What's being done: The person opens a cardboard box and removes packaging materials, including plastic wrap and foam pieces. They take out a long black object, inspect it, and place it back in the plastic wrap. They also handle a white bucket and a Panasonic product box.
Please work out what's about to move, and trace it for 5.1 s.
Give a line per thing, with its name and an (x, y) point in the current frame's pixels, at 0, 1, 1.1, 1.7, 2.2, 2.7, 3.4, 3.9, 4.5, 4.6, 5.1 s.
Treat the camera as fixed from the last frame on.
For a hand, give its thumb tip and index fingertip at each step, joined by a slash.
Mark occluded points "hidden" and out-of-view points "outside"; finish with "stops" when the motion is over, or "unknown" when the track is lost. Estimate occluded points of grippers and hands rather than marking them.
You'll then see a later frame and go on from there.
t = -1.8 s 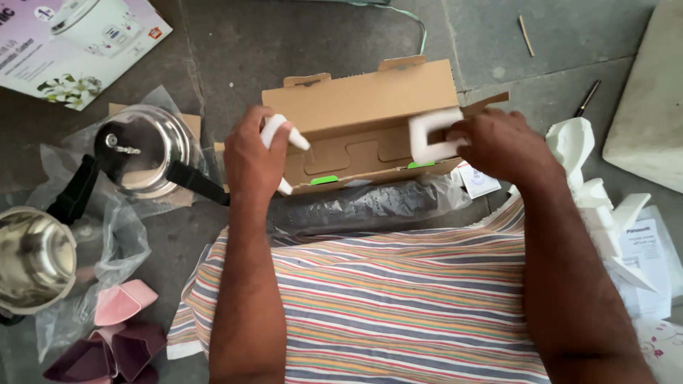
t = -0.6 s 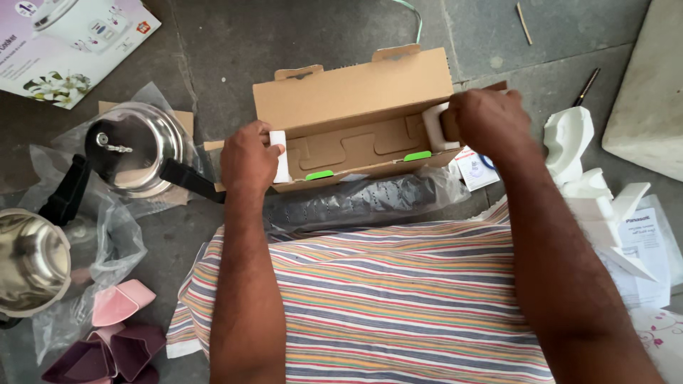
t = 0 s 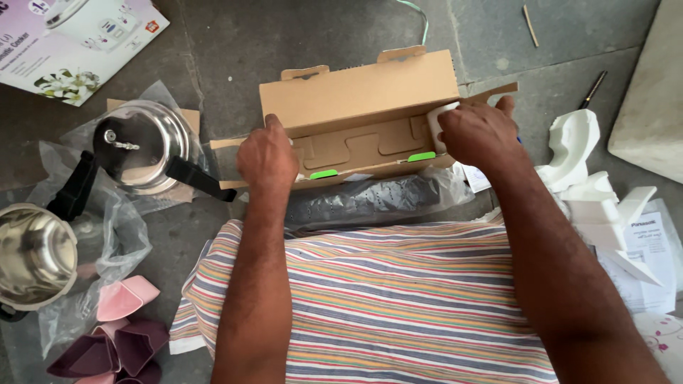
long brown cardboard box: (361, 130) (375, 121) (374, 122) (371, 135) (371, 135) (371, 135) (371, 135) (374, 133) (371, 128) stops
white U-shaped foam insert: (290, 147) (284, 149) (284, 150) (296, 162) (279, 175) (282, 169) (286, 173) (283, 164) (288, 155) stops
white U-shaped foam insert: (438, 125) (448, 134) (448, 134) (448, 134) (448, 134) (448, 134) (448, 134) (448, 134) (448, 134) (448, 134) (468, 107)
left hand: (283, 145)/(270, 126) (275, 146)/(268, 138) (272, 143)/(267, 136) (278, 129)/(276, 123) (286, 140)/(282, 141) (282, 144)/(277, 145) (289, 145)/(281, 144) (262, 148)/(254, 133) (271, 151)/(264, 129) (276, 147)/(269, 115) (272, 138)/(275, 112)
right hand: (447, 136)/(451, 136) (284, 158)/(297, 130) (288, 158)/(300, 131) (326, 143)/(312, 117) (312, 159)/(307, 151) (309, 162)/(306, 126) (302, 157)/(292, 139) (306, 171)/(297, 167) (313, 153)/(317, 150) (350, 141)/(354, 143) (421, 128)/(420, 129)

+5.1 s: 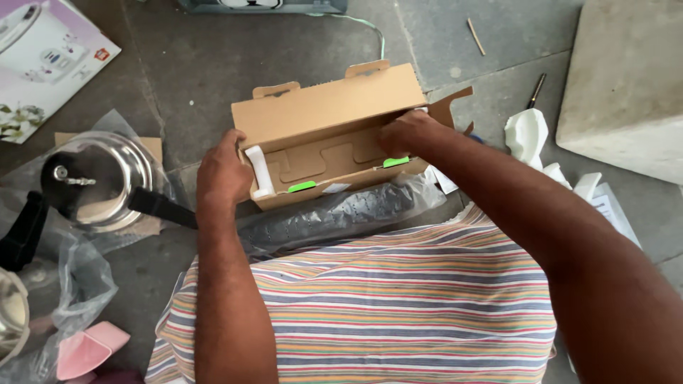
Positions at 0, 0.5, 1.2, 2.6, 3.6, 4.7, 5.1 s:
long brown cardboard box: (334, 141) (345, 132) (355, 113) (408, 61) (446, 124) stops
white U-shaped foam insert: (422, 113) (476, 29) stops
black soundbar: (331, 217) (331, 217) (331, 217) (331, 217) (350, 201) (330, 144) (274, 167)
clear plastic sleeve: (339, 214) (339, 214) (339, 214) (339, 214) (351, 202) (332, 139) (259, 166)
white paper strip: hidden hidden (439, 157) (454, 135) (484, 238) stops
left hand: (240, 161)/(240, 136) (255, 155)/(216, 125) (260, 140)/(236, 108) (325, 115)/(314, 106) (323, 218)/(328, 196) (360, 215)/(319, 190) (270, 218)/(287, 166)
right hand: (383, 139)/(382, 140) (481, 98)/(499, 72) (465, 97)/(463, 95) (459, 132)/(457, 125) (385, 207)/(362, 176) (449, 249)/(583, 178) (358, 265)/(358, 175)

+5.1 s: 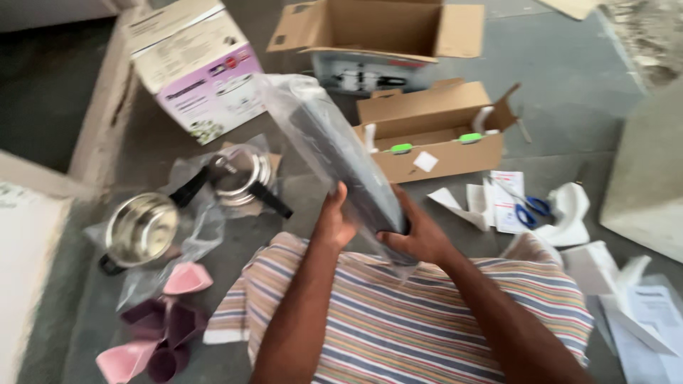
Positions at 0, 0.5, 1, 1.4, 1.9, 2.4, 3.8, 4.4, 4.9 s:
black soundbar: (347, 171) (353, 194) (364, 192) (366, 170) (389, 185) (437, 202) (477, 201) (545, 240) (556, 220)
clear plastic sleeve: (339, 165) (334, 188) (361, 194) (383, 199) (385, 216) (433, 221) (438, 217) (479, 254) (344, 222)
left hand: (338, 187)/(354, 172) (292, 170)/(292, 162) (347, 192)/(331, 173) (397, 204)/(368, 177) (410, 220)/(385, 177) (433, 256)/(414, 210) (341, 212)/(342, 203) (378, 233)/(375, 227) (263, 204)/(253, 198)
right hand: (382, 240)/(394, 184) (394, 234)/(407, 195) (444, 196)/(415, 197) (436, 194)/(399, 194) (480, 188)/(458, 152) (517, 162)/(493, 153) (633, 176)/(585, 154) outside/(672, 187) outside

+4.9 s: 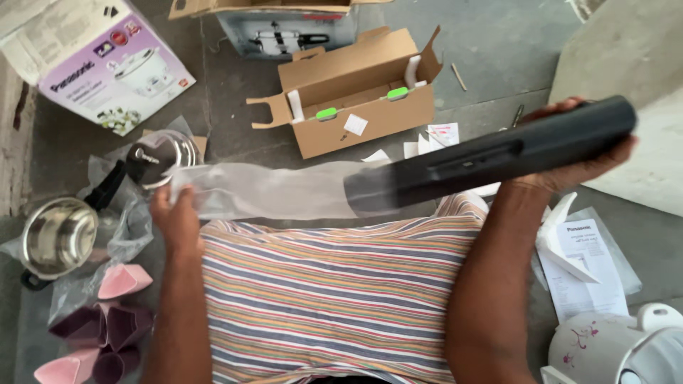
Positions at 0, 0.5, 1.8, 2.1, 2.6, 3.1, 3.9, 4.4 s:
black soundbar: (491, 158) (446, 151) (364, 172) (353, 156) (377, 149) (377, 145) (386, 148) (392, 141)
clear plastic sleeve: (283, 192) (265, 194) (298, 201) stops
left hand: (186, 186)/(175, 181) (194, 188)/(179, 185) (375, 228)/(349, 192) (368, 224)/(332, 175) (360, 221)/(342, 191) (370, 228)/(344, 192) (330, 217)/(329, 197) (371, 240)/(353, 210)
right hand: (635, 140)/(598, 115) (585, 112)/(550, 90) (364, 130)/(373, 120) (337, 163)/(358, 132) (374, 133)/(376, 126) (373, 134)/(376, 125) (393, 125)/(386, 123) (428, 119)/(377, 126)

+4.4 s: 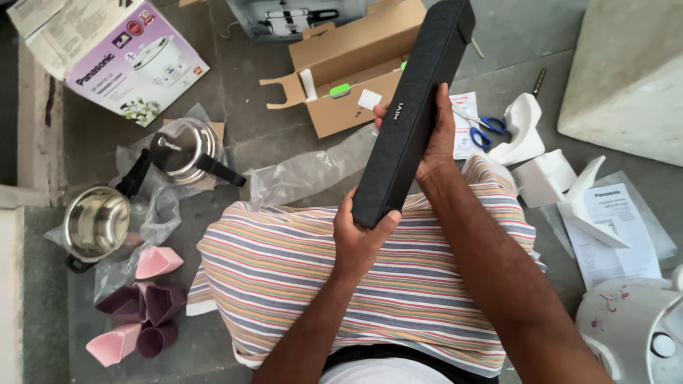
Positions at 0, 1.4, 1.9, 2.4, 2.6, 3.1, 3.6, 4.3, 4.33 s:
black soundbar: (411, 112) (398, 178) (400, 170) (365, 175) (315, 173) (217, 161) (208, 178) (231, 183) (232, 180)
left hand: (394, 214)/(374, 185) (395, 250)/(367, 181) (380, 234)/(352, 181) (380, 204)/(352, 151) (340, 177)/(319, 148) (148, 150)/(189, 114) (111, 172)/(185, 139) (153, 167)/(230, 139) (160, 165)/(226, 137)
right hand: (449, 85)/(395, 98) (420, 122)/(462, 65) (469, 91)/(429, 79) (363, 178)/(394, 109) (330, 199)/(335, 126) (310, 220)/(302, 162) (294, 247)/(281, 212) (297, 257)/(283, 203) (299, 254)/(284, 201)

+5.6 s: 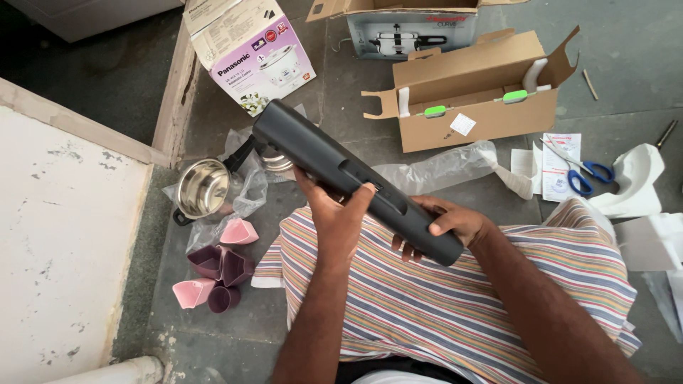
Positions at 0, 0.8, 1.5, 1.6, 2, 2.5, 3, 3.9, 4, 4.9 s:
black soundbar: (357, 183) (350, 180) (421, 211) (383, 188) (342, 179) (346, 168) (393, 193) (395, 201) stops
left hand: (366, 188)/(300, 159) (359, 184)/(322, 154) (417, 234)/(396, 189) (390, 208)/(363, 168) (268, 137)/(298, 125) (331, 151)/(337, 144) (377, 163)/(400, 170) (383, 169)/(403, 166) (385, 170)/(404, 166) (386, 172)/(404, 172)
right hand: (430, 231)/(390, 211) (376, 243)/(385, 188) (386, 226)/(391, 182) (384, 227)/(393, 182) (390, 250)/(386, 188) (382, 247)/(389, 185) (397, 203)/(400, 210) (399, 205)/(397, 207) (402, 200)/(398, 207) (401, 199)/(399, 203)

